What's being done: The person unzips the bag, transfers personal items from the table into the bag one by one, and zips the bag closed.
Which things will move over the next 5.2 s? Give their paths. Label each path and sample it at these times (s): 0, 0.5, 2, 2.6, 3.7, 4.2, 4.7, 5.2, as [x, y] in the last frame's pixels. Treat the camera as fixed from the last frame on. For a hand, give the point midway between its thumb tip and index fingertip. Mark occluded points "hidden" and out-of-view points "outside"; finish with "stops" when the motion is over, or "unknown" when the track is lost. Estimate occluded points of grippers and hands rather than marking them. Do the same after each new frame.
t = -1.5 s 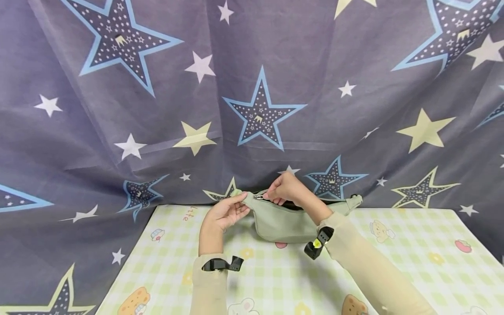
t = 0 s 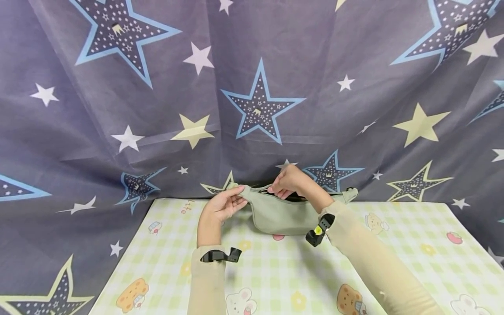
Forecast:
right hand: [264, 191] [266, 191] [283, 192] [288, 193] [301, 194] [306, 194] [307, 191] [309, 189]

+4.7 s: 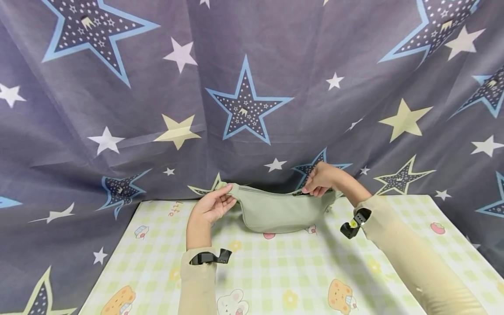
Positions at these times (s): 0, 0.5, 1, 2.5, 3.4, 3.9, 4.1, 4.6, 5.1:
left hand: [225, 186] [223, 183] [223, 182] [220, 183] [221, 183] [223, 192] [227, 194] stops
right hand: [297, 191] [299, 189] [300, 189] [333, 187] [333, 186] [333, 188] [334, 188] [333, 194] [329, 189]

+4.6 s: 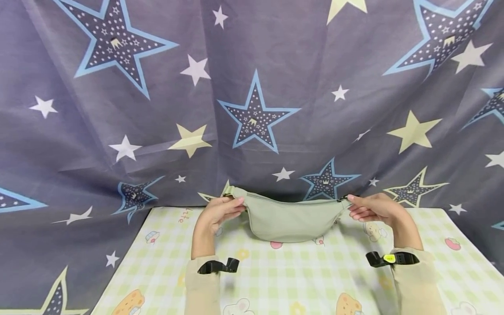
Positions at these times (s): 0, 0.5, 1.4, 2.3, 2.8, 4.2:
right hand: [340, 202] [336, 197] [332, 199] [329, 206] [333, 202] [330, 197]

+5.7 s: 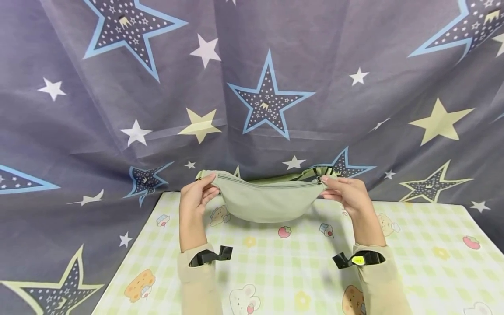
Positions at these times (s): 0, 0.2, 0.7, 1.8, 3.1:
light green waist bag: [268, 201] [260, 202] [239, 202] [232, 204] [230, 205]
left hand: [209, 176] [200, 177] [179, 179] [175, 183] [181, 185]
right hand: [316, 178] [308, 179] [287, 180] [275, 186] [271, 184]

